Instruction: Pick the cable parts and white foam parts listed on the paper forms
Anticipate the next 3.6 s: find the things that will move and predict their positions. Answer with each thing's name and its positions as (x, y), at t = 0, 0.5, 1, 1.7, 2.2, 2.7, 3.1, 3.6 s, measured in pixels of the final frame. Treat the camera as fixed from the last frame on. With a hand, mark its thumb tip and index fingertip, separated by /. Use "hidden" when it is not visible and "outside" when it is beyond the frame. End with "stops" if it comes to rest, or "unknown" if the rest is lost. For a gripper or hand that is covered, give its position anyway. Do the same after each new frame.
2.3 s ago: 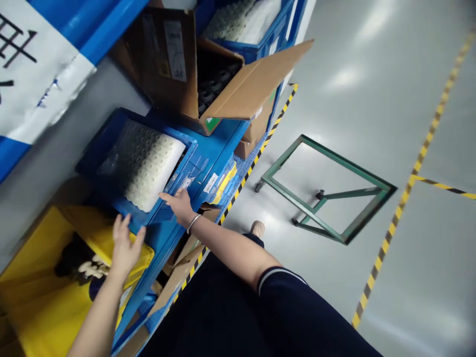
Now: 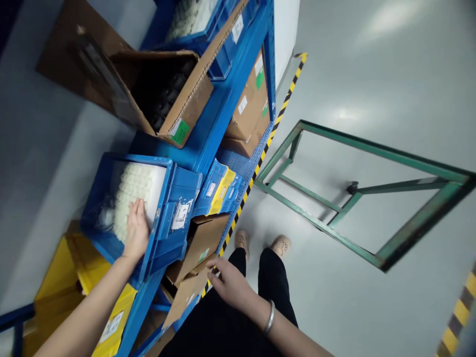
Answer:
blue plastic bin of white foam parts: (141, 213) (140, 211) (141, 214) (139, 204) (124, 201) (136, 190) stops
open cardboard box of black parts: (152, 89) (152, 89) (152, 89) (152, 89) (152, 89) (146, 85) (142, 82) (137, 80)
left hand: (145, 220)/(141, 200) (155, 225)/(144, 201) (113, 196)/(106, 180) (171, 196)/(152, 175) (171, 197)/(153, 173) unknown
right hand: (210, 275)/(205, 269) (153, 232)/(171, 207) (150, 223)/(170, 198) (205, 220)/(208, 212) (233, 180)/(231, 180) (190, 47)/(172, 13) (247, 123)/(240, 121) (249, 156)/(244, 156)

